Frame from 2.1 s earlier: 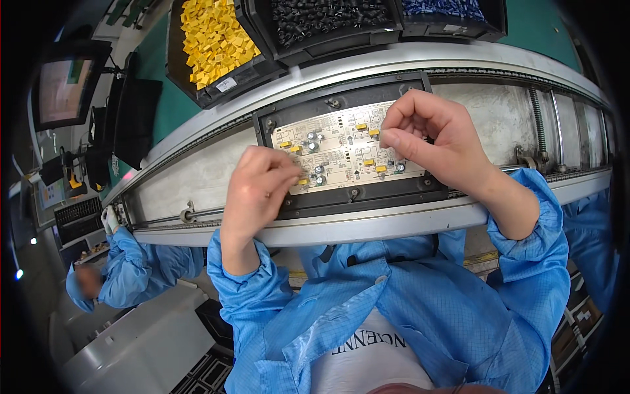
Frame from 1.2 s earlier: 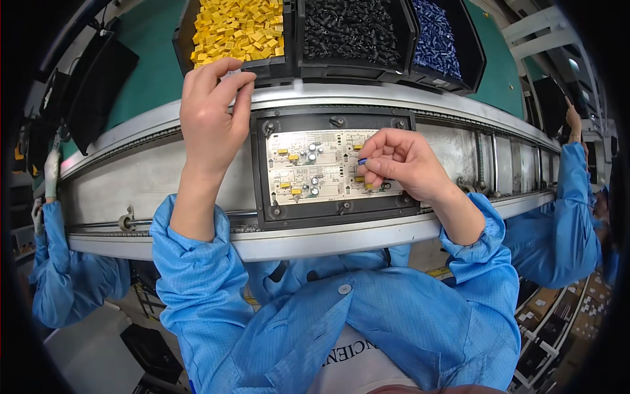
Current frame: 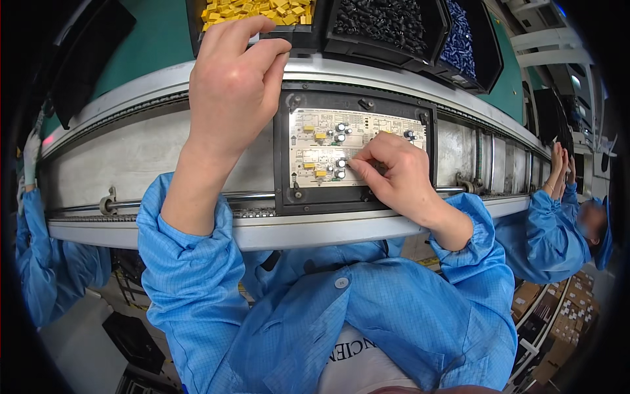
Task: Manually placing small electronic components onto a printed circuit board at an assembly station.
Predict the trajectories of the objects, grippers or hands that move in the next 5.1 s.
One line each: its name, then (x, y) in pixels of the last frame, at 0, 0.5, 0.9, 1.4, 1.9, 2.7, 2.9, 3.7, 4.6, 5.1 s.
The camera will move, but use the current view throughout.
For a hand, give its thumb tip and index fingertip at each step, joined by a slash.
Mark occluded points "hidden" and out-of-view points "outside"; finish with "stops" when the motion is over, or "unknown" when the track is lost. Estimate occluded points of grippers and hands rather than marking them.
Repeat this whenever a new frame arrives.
black carrier with circuit board panel: (356, 148) (356, 148) (356, 148) (373, 147) stops
left hand: (279, 56)/(281, 47) (280, 58)/(282, 49) (259, 56)/(265, 44) (355, 2)/(367, 2) (350, 10)/(364, 8) (314, 107)/(324, 100) (310, 122)/(318, 116) (320, 124)/(334, 116) (310, 124)/(319, 121) (355, 41)/(374, 39)
right hand: (355, 163)/(363, 161) (359, 164)/(364, 163) (447, 101)/(453, 115) (424, 113)/(428, 127) (425, 122)/(422, 133) (408, 39)/(403, 31) (413, 29)/(407, 20) (402, 39)/(398, 39) (432, 89)/(423, 77) (428, 122)/(426, 114)

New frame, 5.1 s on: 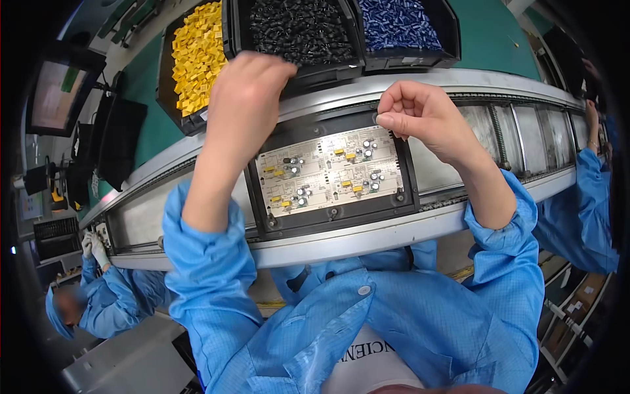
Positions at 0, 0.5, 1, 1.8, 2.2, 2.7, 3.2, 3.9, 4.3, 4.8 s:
small black component: (377, 116) (365, 143) (366, 143) (367, 144) (369, 143) stops
small black component: hidden hidden hidden (252, 124) hidden hidden hidden hidden hidden (309, 184)
small black component: hidden hidden hidden hidden hidden hidden hidden hidden (357, 156) (385, 172)
left hand: (276, 82)/(290, 72) (271, 53)/(280, 45) (285, 48)/(283, 44) (256, 130)/(254, 116) (261, 136)/(261, 123) (274, 167)/(282, 158) (292, 196)/(299, 190) (290, 192)/(300, 180) (288, 193)/(300, 187) (290, 185)/(293, 180)
right hand: (380, 124)/(379, 114) (373, 144)/(369, 138) (363, 136)/(370, 133) (370, 134)/(384, 133) (372, 140)/(385, 135) (290, 55)/(294, 54) (302, 56)/(304, 57) (281, 67)/(278, 60) (364, 158)/(363, 150) (386, 166)/(389, 160)

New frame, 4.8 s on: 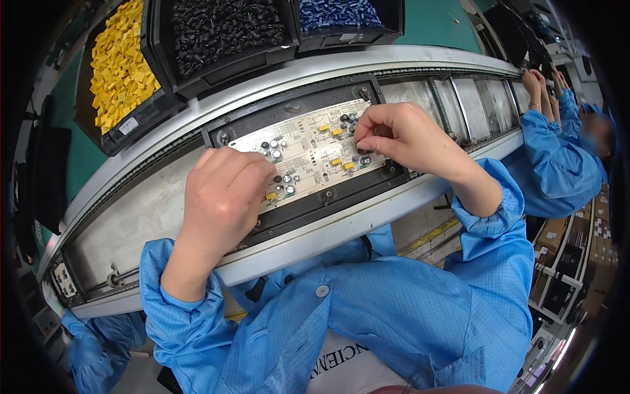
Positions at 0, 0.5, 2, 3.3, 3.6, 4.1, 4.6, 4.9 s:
black carrier with circuit board panel: (309, 152) (309, 152) (309, 152) (319, 150) (317, 150) (343, 145) (337, 135) (337, 135)
black carrier with circuit board panel: (64, 281) (64, 281) (64, 281) (64, 281) (64, 281) (73, 251) (87, 214) (92, 211)
left hand: (260, 180)/(266, 173) (255, 172)/(258, 165) (238, 179)/(239, 173) (120, 226)/(116, 219) (93, 261)/(82, 260) (97, 246)/(89, 246) (101, 209)/(100, 212) (105, 205)/(106, 211)
right hand: (361, 143)/(363, 136) (381, 122)/(381, 120) (353, 142)/(354, 134) (247, 291)/(240, 250) (246, 271)/(245, 236) (292, 223)/(298, 204) (333, 157)/(348, 151) (244, 166)/(252, 153)

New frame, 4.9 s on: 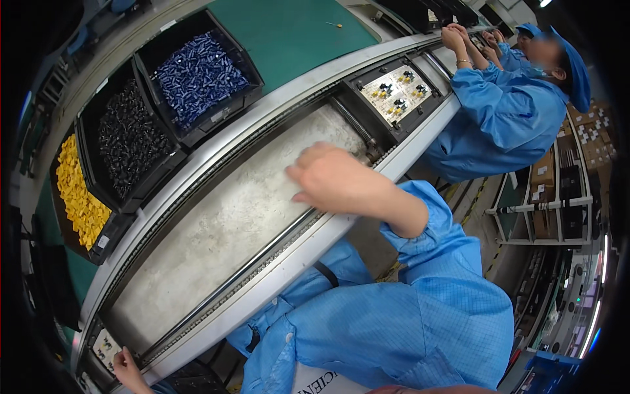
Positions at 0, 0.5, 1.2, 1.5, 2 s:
black carrier with circuit board panel: (106, 350) (136, 303) (151, 297) stops
left hand: (121, 346)/(125, 353) (212, 314)/(199, 300) (65, 216)/(63, 208) (65, 217)/(62, 215) (133, 266)/(135, 256)
right hand: (298, 199)/(301, 179) (233, 245)/(231, 225) (236, 236)/(236, 217) (189, 171)/(190, 159) (183, 113)/(183, 107)

